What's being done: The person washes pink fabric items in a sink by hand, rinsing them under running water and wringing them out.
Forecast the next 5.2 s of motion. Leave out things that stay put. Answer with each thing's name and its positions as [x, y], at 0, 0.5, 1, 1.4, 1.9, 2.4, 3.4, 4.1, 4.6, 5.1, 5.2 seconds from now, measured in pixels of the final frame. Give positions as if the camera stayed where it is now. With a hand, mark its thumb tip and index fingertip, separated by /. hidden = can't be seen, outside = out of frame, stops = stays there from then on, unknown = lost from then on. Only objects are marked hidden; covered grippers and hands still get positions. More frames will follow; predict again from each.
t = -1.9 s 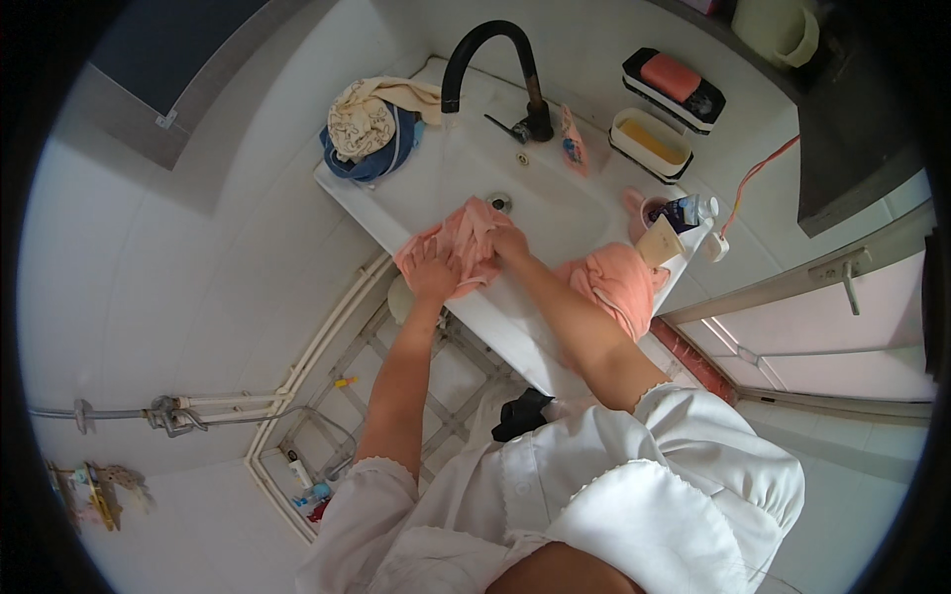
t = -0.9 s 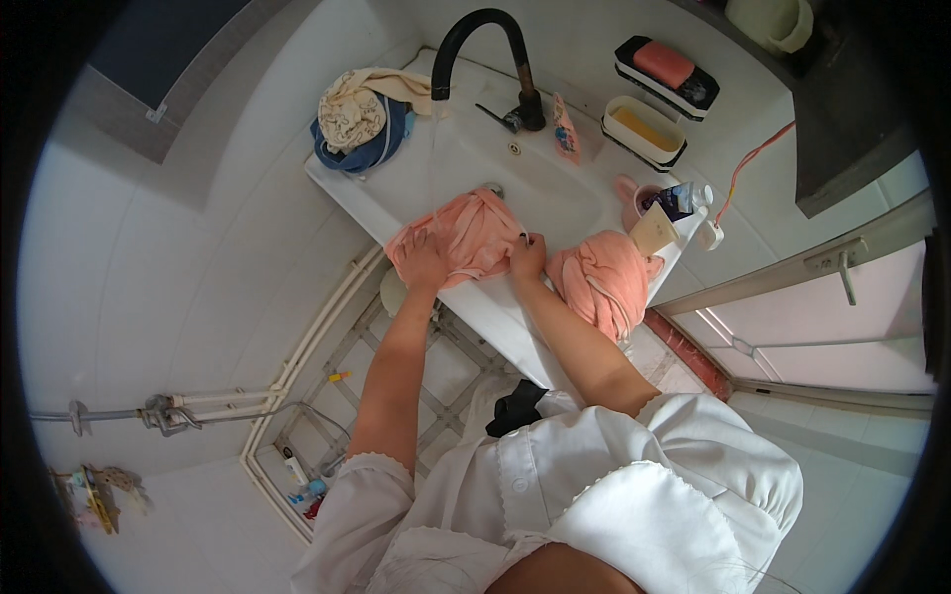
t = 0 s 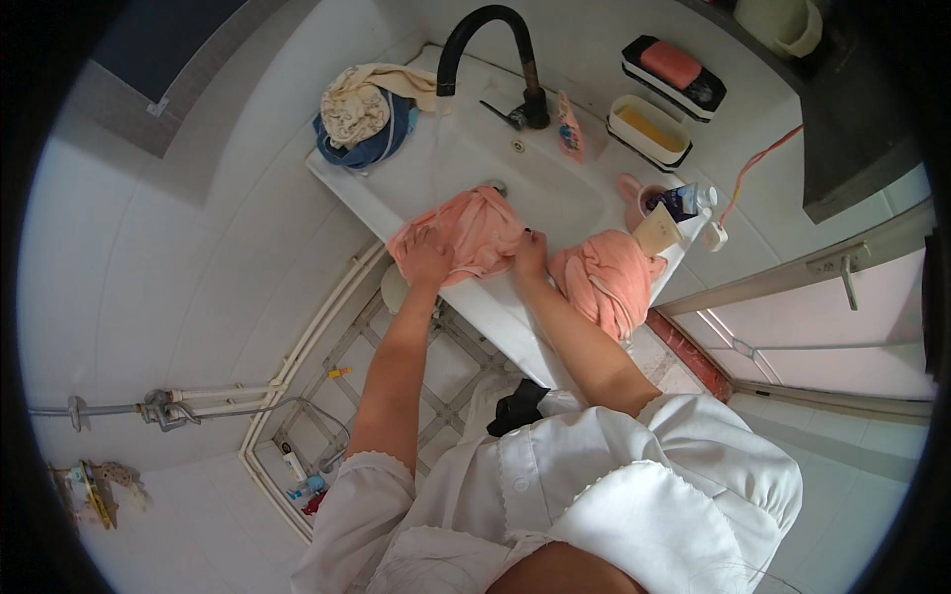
pink garment: [473, 235] [428, 250] [458, 226] [452, 230] [458, 226] [454, 228] [455, 227] [455, 229] [471, 230] [477, 221] [477, 220]
left hand: [441, 251]/[429, 230] [414, 255]/[391, 232] [430, 247]/[427, 236] [431, 249]/[428, 236] [432, 248]/[428, 238] [431, 249]/[426, 237] [432, 248]/[425, 237] [447, 257]/[438, 231] [475, 252]/[463, 235] [481, 259]/[467, 234] [476, 250]/[462, 228]
right hand: [519, 231]/[519, 232] [416, 214]/[410, 216] [444, 257]/[444, 240] [455, 262]/[458, 242] [454, 263]/[457, 243] [454, 264]/[460, 243] [453, 266]/[458, 244] [456, 265]/[457, 250] [470, 264]/[475, 259] [469, 270]/[475, 272] [472, 272]/[477, 269]

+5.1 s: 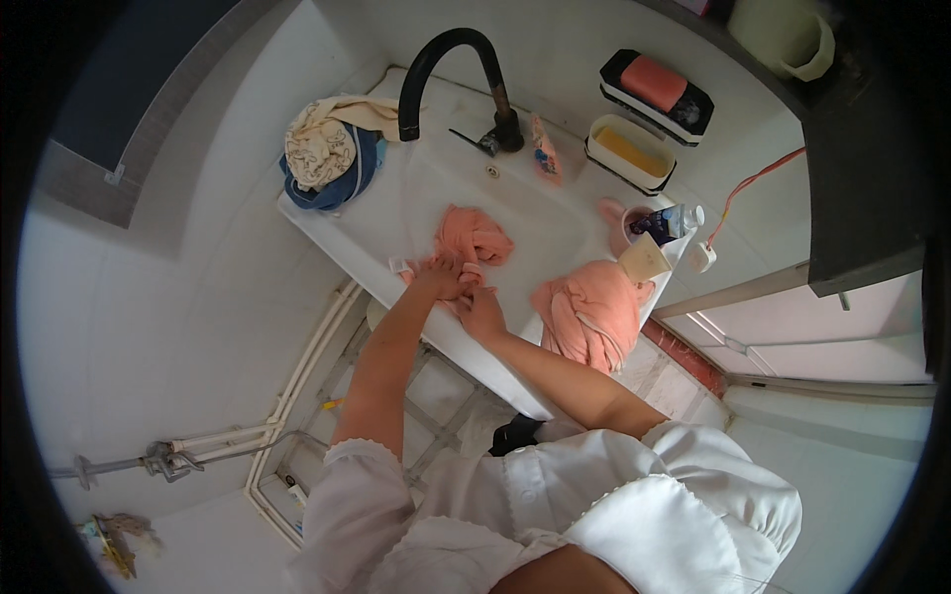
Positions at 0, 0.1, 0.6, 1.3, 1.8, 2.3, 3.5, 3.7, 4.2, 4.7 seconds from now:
pink garment: [467, 245] [466, 243] [457, 245] [461, 233] [475, 233] [489, 229] [486, 228] [483, 217] [491, 233] [483, 213]
left hand: [473, 283]/[457, 256] [467, 274]/[451, 251] [431, 290]/[425, 276] [431, 295]/[430, 285] [428, 298]/[424, 286] [435, 299]/[432, 290] [442, 302]/[434, 294] stops
right hand: [461, 299]/[467, 299] [464, 300]/[470, 296] [456, 283]/[466, 256] [412, 269]/[417, 257] [450, 271]/[458, 267] [466, 241]/[465, 225] [472, 246]/[464, 221] [454, 234]/[462, 217] [479, 231]/[477, 222] [455, 221]/[466, 218]

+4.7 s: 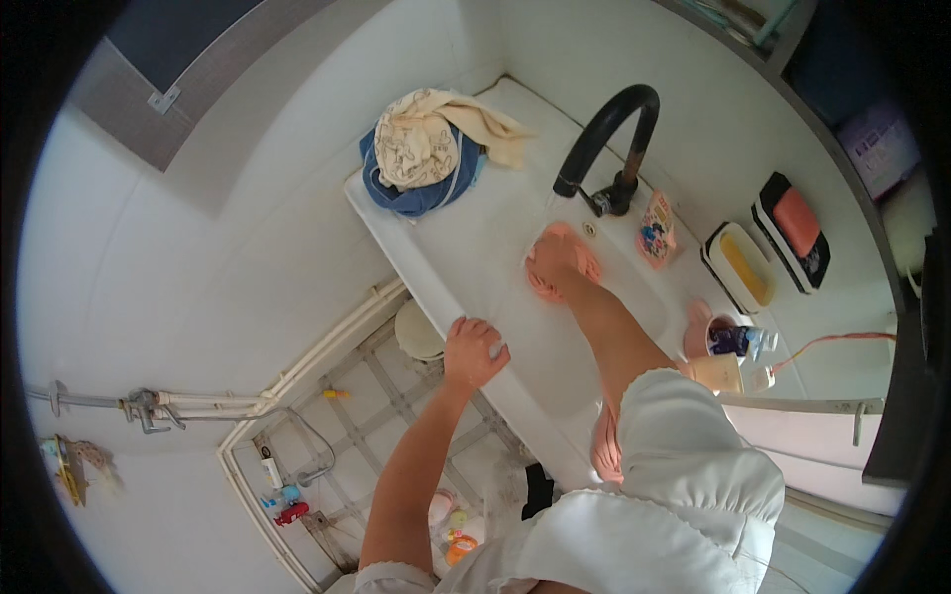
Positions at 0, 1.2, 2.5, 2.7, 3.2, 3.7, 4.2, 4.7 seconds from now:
pink garment: [563, 261] [523, 294] [488, 307] [514, 303] [504, 311] [474, 309] [498, 301] [517, 283]
left hand: [502, 348]/[497, 341] [518, 270]/[513, 249] [479, 289]/[474, 279] [503, 292]/[492, 278] [496, 297]/[489, 283] [452, 290]/[454, 274] [511, 270]/[505, 268] [525, 242]/[520, 232]
right hand: [533, 261]/[544, 261] [535, 262]/[516, 260] [504, 270]/[493, 282] [524, 270]/[513, 277] [525, 278]/[508, 284] [465, 281]/[481, 257] [534, 256]/[499, 260] [529, 249]/[505, 239]

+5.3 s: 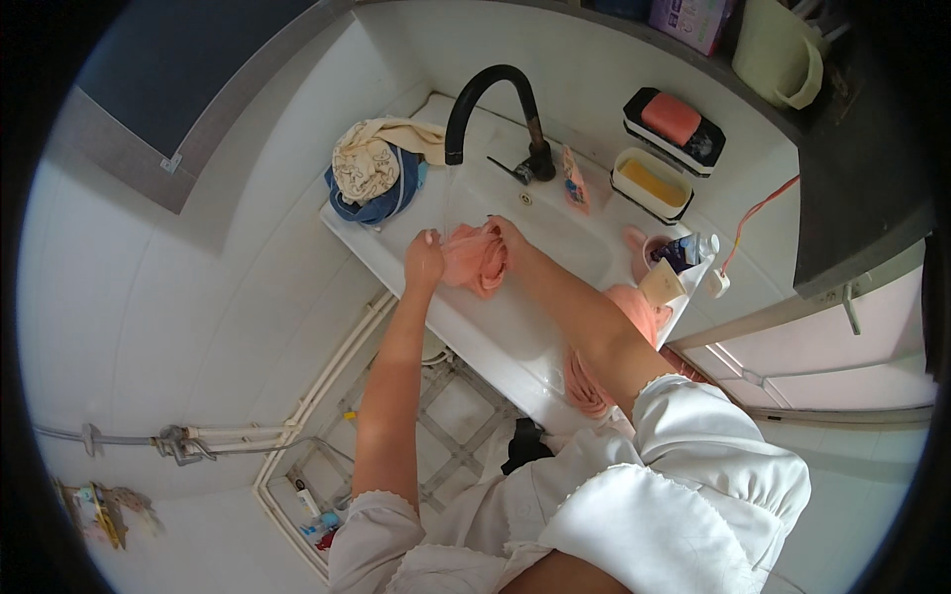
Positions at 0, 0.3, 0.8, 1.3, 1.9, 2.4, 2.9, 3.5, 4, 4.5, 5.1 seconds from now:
pink garment: [474, 257] [490, 260] [464, 297] [490, 257] [496, 260] [451, 309] [448, 314] [452, 297] [464, 296] [501, 281] [475, 227]
left hand: [434, 234]/[435, 240] [408, 244]/[428, 253] [421, 336]/[423, 323] [459, 303]/[462, 291] [452, 341]/[466, 327] [434, 376]/[438, 375] [427, 380]/[432, 378] [433, 346]/[449, 335] [438, 300]/[407, 280] [458, 273]/[437, 271] [395, 191]/[372, 203]
right hand: [487, 219]/[478, 232] [499, 164]/[494, 177] [469, 249]/[471, 248] [525, 186]/[522, 183] [504, 175]/[501, 160] [411, 235]/[410, 231] [448, 295]/[449, 259] [486, 341]/[466, 352] [496, 300]/[488, 301] [568, 261]/[564, 264] [550, 203]/[550, 202]

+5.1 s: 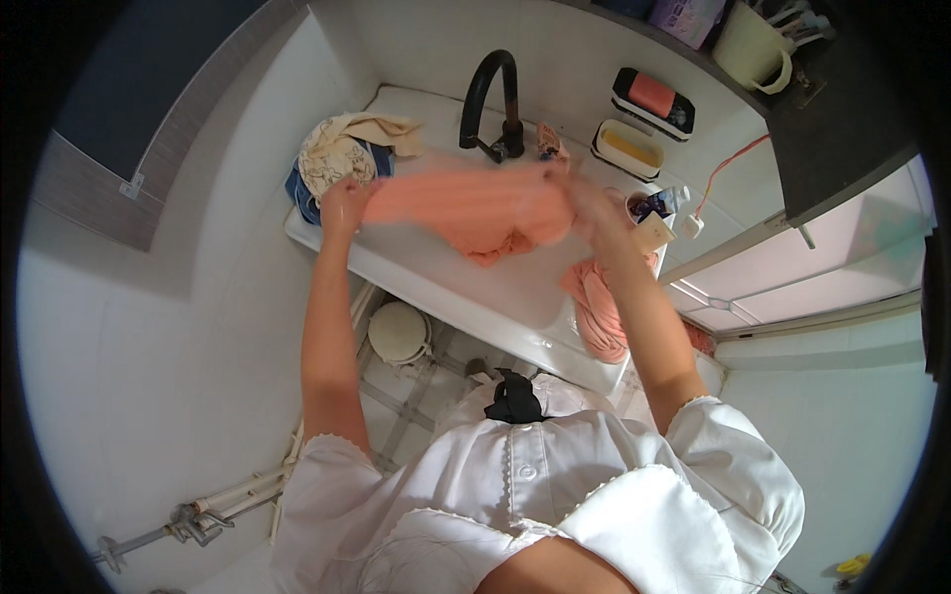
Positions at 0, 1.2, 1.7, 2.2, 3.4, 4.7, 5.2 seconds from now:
pink garment: [478, 208] [490, 266] [484, 267] [469, 273] stops
pink-red soap bar: [651, 94] [651, 94] [657, 85] [497, 280] [440, 310] [558, 293] [475, 298]
left hand: [382, 185]/[356, 202] [520, 356]/[524, 331] [516, 345]/[519, 332] [420, 315]/[398, 300] [398, 269]/[395, 250] [530, 339]/[525, 333] [527, 359]/[530, 349]
right hand: [548, 176]/[543, 176] [626, 144]/[656, 118] [635, 92]/[661, 78] [499, 284]/[494, 255] [444, 315]/[435, 299] [574, 271]/[556, 268] [469, 285]/[463, 279]

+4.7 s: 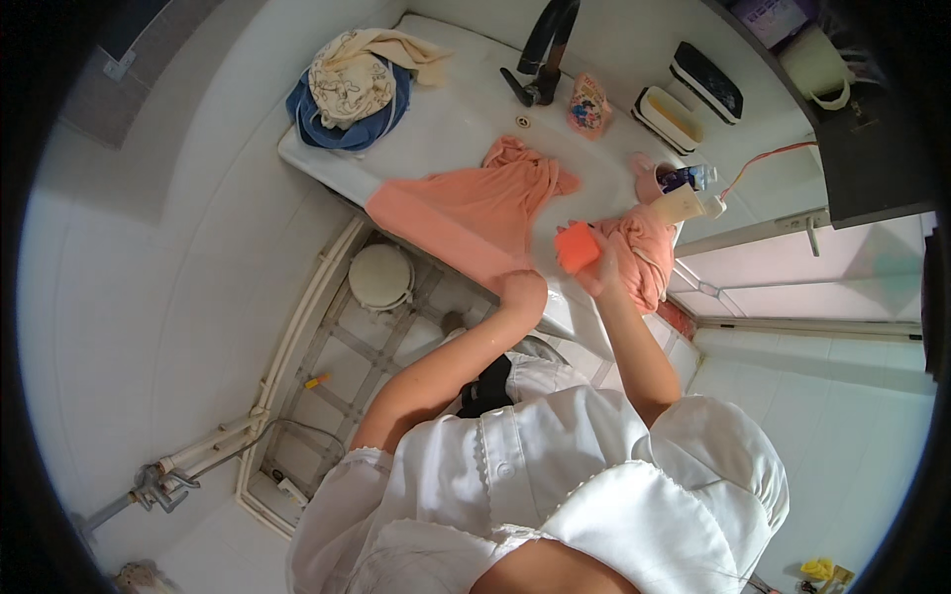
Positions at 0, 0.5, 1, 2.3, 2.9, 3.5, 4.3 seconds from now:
pink garment: [475, 212] [487, 210] [480, 206] [482, 212] [492, 202] [501, 202] [488, 208]
pink-red soap bar: [576, 247] [490, 240] [456, 231] [423, 206] [441, 206] [430, 199] [454, 219]
left hand: [535, 293]/[530, 285] [535, 313]/[539, 303] [467, 283]/[462, 271] [501, 300]/[507, 277] [430, 227]/[420, 211] [416, 212]/[414, 193] [413, 217]/[408, 193]
right hand: [593, 227]/[573, 222] [483, 226]/[474, 219] [458, 234]/[450, 211] [413, 201]/[410, 184] [431, 222]/[432, 197] [419, 202]/[423, 197] [466, 218]/[461, 213]

